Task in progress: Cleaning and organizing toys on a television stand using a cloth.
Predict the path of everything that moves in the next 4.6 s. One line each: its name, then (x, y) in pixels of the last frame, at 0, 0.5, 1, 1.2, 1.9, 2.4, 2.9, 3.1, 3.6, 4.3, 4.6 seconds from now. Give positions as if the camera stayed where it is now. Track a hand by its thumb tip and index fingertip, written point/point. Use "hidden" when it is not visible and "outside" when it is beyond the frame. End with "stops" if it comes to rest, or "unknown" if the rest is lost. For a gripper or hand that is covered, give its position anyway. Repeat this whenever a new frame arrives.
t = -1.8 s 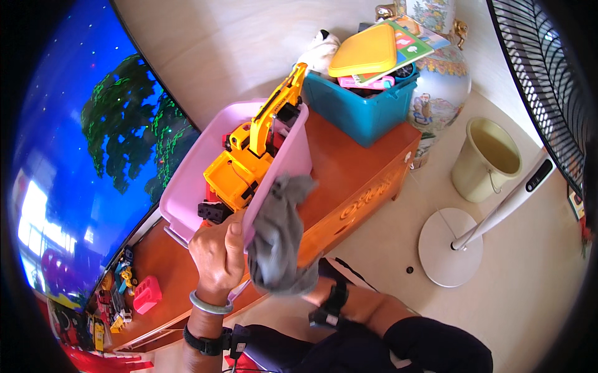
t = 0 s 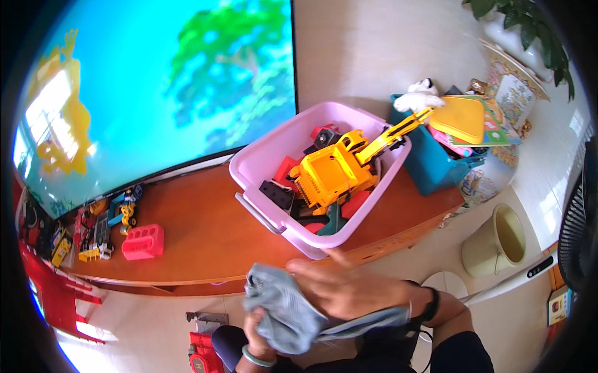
pink plastic storage bin: (320, 177) (322, 169) (325, 181) (323, 163) (343, 179) (374, 174) (371, 180) (379, 176) (377, 180) (374, 178) (370, 178)
grey cloth: (288, 308) (331, 225) (182, 214) (297, 216) (247, 203) (350, 225) (278, 207) (332, 206) (310, 157) (321, 206) (334, 236)
left hand: (253, 312)/(270, 285) (325, 256)/(316, 228) (193, 241)/(193, 227) (306, 257)/(297, 229) (247, 214)/(249, 198) (360, 253)/(362, 224) (296, 243)/(293, 220) (345, 221)/(343, 192) (329, 179)/(332, 165) (348, 222)/(345, 201) (359, 248)/(359, 234)
right hand: (316, 312)/(295, 299) (337, 224)/(338, 211) (341, 218)/(346, 221) (348, 220)/(353, 221) (410, 199)/(413, 204) (381, 224)/(396, 221) (404, 213)/(411, 214) (413, 218)/(419, 217) (417, 208)/(420, 208) (418, 204)/(422, 207) (422, 208)/(428, 209)

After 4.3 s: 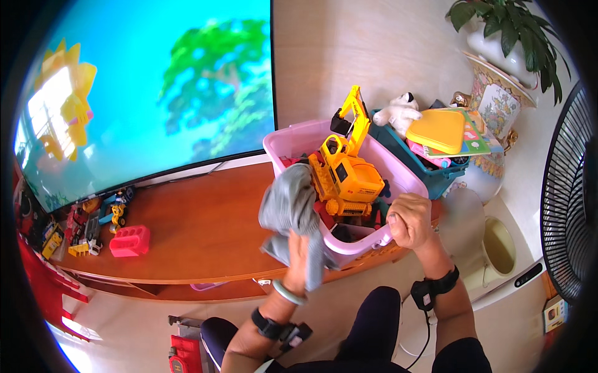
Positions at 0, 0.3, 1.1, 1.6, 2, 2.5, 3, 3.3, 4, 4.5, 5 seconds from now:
pink plastic storage bin: (344, 188) (302, 200) (271, 207) (271, 207) (281, 207) (260, 220) (176, 192) stops
grey cloth: (292, 214) (311, 245) (295, 196) (331, 265) (324, 230) (349, 305) (331, 261) (290, 249) (184, 234) (190, 240) (190, 240)
left hand: (318, 232)/(316, 210) (333, 258)/(334, 245) (316, 190)/(324, 199) (349, 281)/(343, 258) (340, 245)/(339, 236) (351, 326)/(349, 299) (295, 302)/(289, 290) (211, 265)/(203, 249) (115, 267)/(111, 261) (118, 252)/(116, 246) (121, 255)/(121, 251)
right hand: (388, 214)/(393, 217) (392, 218)/(399, 220) (387, 201)/(394, 207) (390, 195)/(396, 203) (393, 192)/(399, 196) (394, 203)/(396, 195) (360, 256)/(330, 240) (288, 273)/(278, 244) (173, 238)/(171, 221) (158, 252)/(148, 240) (361, 146)/(377, 135)

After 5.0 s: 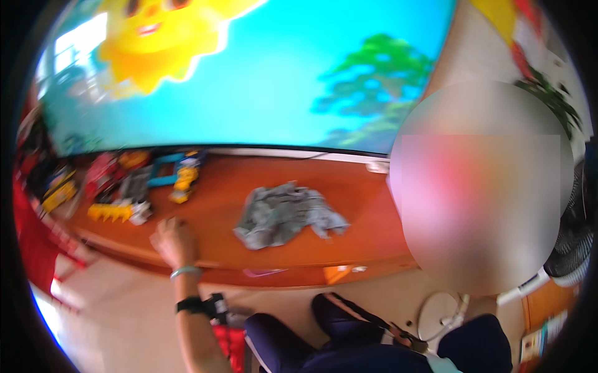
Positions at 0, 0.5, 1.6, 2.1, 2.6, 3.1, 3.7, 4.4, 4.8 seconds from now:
blue and yellow toy gun: (192, 160) (192, 160) (192, 160) (192, 160) (181, 174) (218, 186) (455, 148) (436, 158) (436, 158)
teal plastic frame: (165, 171) (165, 171) (165, 171) (165, 171) (165, 171) (165, 171) (165, 171) (165, 171) (171, 185)
right hand: (450, 173)/(456, 167) (221, 195)/(207, 181) (443, 166)/(456, 160) (206, 195)/(194, 175) (193, 191)/(185, 181) (228, 194)/(217, 180) (460, 158)/(466, 147) (224, 218)/(209, 209) (185, 199)/(181, 189)

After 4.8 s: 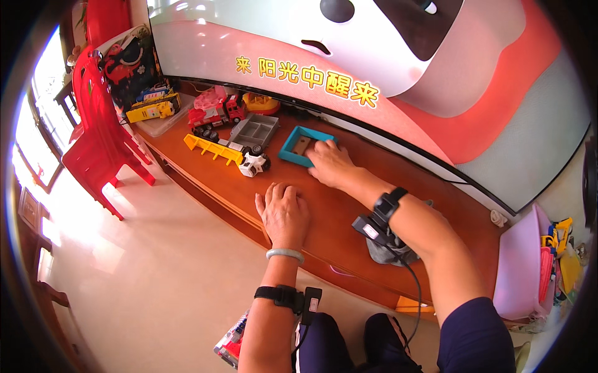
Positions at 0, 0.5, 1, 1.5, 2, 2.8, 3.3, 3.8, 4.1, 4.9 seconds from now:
grey cloth: (388, 244) (388, 244) (388, 244) (388, 244) (388, 244) (388, 244) (388, 244) (388, 244) (388, 244) (392, 210)
teal plastic frame: (306, 147) (498, 196) (556, 269) hidden hidden (553, 278) stops
small brown wooden block: (301, 145) (301, 145) (301, 145) (314, 169) (258, 117) hidden hidden hidden hidden hidden
yellow and white toy truck: (225, 154) (225, 154) (225, 154) (225, 154) (225, 154) (320, 192) (558, 239) (554, 248) stops
left hand: (296, 196)/(296, 191) (291, 195)/(291, 191) (298, 192)/(298, 188) (299, 195)/(297, 190) (306, 194)/(303, 185) (279, 187)/(273, 176) (280, 189)/(280, 185) (281, 189)/(279, 185) (281, 189)/(281, 185) (288, 193)/(287, 187)
right hand: (313, 167)/(313, 154) (497, 235)/(501, 215) (543, 234)/(548, 221) (328, 170)/(312, 166) (265, 123)/(264, 116) (375, 209)/(380, 190) (560, 248)/(565, 242) (561, 248)/(565, 251) (559, 226)/(562, 223) (362, 221)/(369, 196)

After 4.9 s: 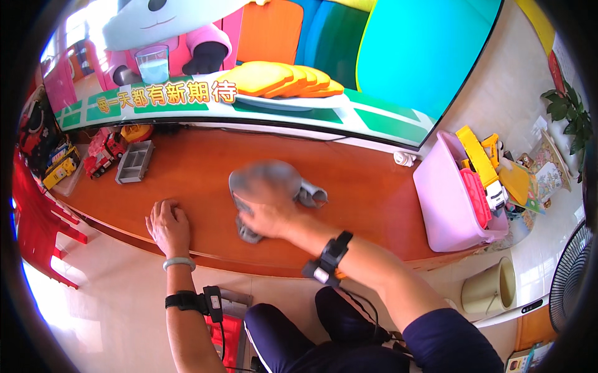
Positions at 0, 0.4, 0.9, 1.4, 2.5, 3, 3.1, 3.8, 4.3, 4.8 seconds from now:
grey cloth: (271, 191) (344, 164) (209, 207) (399, 219) (400, 204) (394, 232) stops
black toy off-road car: hidden hidden hidden outside outside outside (169, 372) (265, 261) (535, 147) (514, 154)
left hand: (172, 210)/(171, 205) (171, 211)/(171, 205) (160, 198)/(149, 190) (181, 360)/(171, 356) outside outside outside (259, 319)/(245, 297) (347, 287)/(347, 247) (188, 312)/(183, 297)
right hand: (245, 212)/(246, 186) (321, 153)/(337, 148) (199, 225)/(195, 206) (389, 221)/(390, 205) (393, 208)/(392, 194) (373, 240)/(375, 218) (344, 273)/(335, 257) (302, 329)/(319, 291) (525, 201)/(548, 175) (507, 158)/(507, 148)

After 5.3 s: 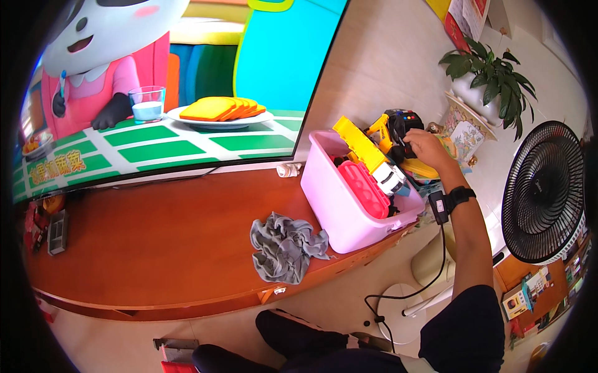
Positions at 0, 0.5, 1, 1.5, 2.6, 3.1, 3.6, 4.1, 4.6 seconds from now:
grey cloth: (285, 247) (285, 247) (298, 230) (294, 234) (189, 274) (223, 196) (139, 218) (140, 217) (124, 210)
red and grey toy carrier: (178, 357) outside outside outside hidden outside stops
left hand: outside outside outside outside (120, 274)/(104, 253) (125, 279)/(109, 262) (124, 280)/(106, 264) (133, 286)/(115, 270) (156, 355)/(135, 330)
right hand: (411, 143)/(405, 140) (292, 244)/(274, 233) (286, 219)/(286, 202) (282, 219)/(283, 202) (176, 292)/(164, 259) (210, 199)/(219, 183) (127, 229)/(125, 207) (130, 228)/(128, 205) (113, 218)/(115, 198)

